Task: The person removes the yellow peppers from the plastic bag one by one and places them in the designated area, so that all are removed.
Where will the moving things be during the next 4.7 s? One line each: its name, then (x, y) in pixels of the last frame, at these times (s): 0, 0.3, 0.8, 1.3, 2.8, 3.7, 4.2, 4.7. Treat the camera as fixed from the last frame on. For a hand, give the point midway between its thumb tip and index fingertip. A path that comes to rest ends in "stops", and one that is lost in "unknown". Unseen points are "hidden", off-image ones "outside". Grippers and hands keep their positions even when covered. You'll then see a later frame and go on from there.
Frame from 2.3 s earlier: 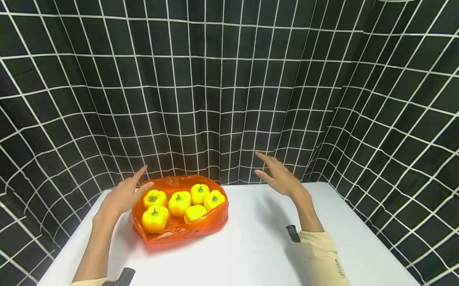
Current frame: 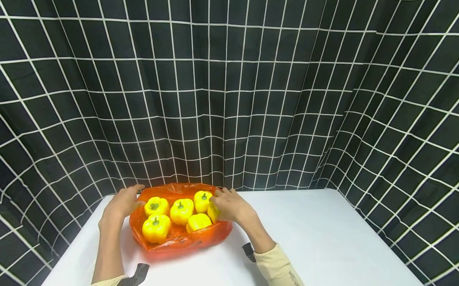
yellow bell pepper: (214, 211) (214, 211) (208, 200) (233, 184) (255, 203) (259, 202) stops
right hand: (218, 210) (219, 212) (212, 196) (235, 172) (254, 200) (232, 188) (196, 207) (194, 227)

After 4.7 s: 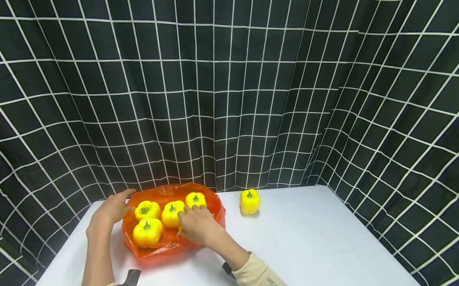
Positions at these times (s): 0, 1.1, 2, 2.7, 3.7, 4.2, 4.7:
yellow bell pepper: (184, 227) (186, 226) (198, 200) (229, 177) (270, 198) (267, 200) (269, 201)
right hand: (187, 230) (189, 227) (200, 200) (232, 177) (275, 196) (273, 199) (271, 196)

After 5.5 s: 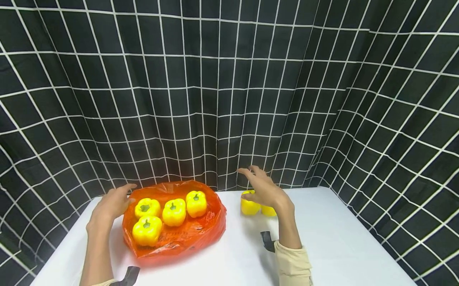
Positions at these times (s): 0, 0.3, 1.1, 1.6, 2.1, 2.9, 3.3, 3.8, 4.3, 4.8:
yellow bell pepper: (196, 203) (196, 203) (196, 203) (194, 205) (195, 207) (207, 189) (241, 173) (276, 170) (296, 192) (293, 206)
right hand: (244, 184) (226, 184) (194, 191) (198, 206) (199, 206) (212, 175) (244, 165) (281, 170) (302, 194) (299, 205)

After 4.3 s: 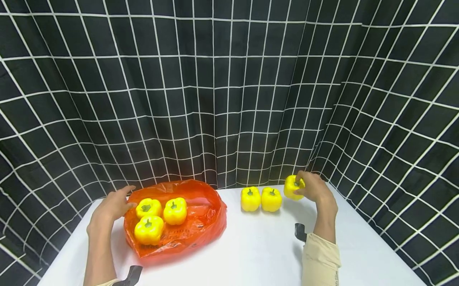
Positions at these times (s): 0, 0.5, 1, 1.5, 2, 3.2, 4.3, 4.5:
yellow bell pepper: (294, 188) (291, 201) stops
yellow bell pepper: (175, 211) (175, 211) (175, 211) (175, 211) (175, 211) (175, 211) (246, 210) (254, 218)
right hand: (300, 189) (298, 200) (296, 199) (293, 191) (239, 185) (173, 210) (248, 206) (257, 215)

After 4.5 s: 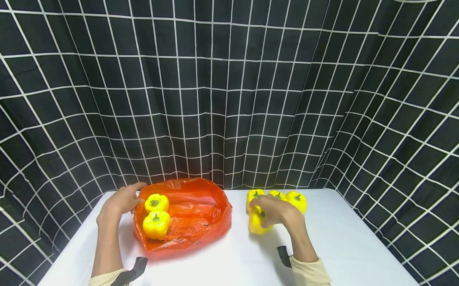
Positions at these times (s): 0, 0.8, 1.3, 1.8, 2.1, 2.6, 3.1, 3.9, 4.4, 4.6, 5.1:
yellow bell pepper: (156, 225) (156, 225) (156, 225) (156, 225) (156, 225) (156, 225) (156, 225) (154, 225) (156, 224) (158, 218) (209, 208)
right hand: (263, 217) (261, 219) (261, 217) (262, 216) (262, 216) (242, 209) (187, 209) (154, 226) (156, 226) (158, 220) (208, 205)

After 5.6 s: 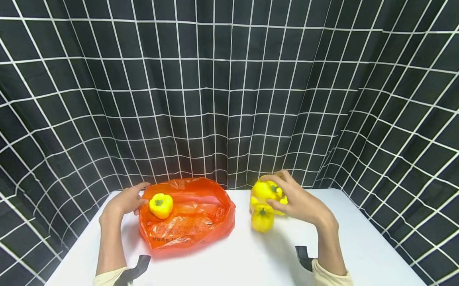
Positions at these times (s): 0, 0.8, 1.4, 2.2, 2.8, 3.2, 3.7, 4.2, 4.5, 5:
yellow bell pepper: (267, 195) (286, 217) stops
right hand: (269, 194) (290, 216) (288, 218) (286, 217) (287, 219) (285, 217) (284, 214) (268, 202) (234, 196) (178, 192)

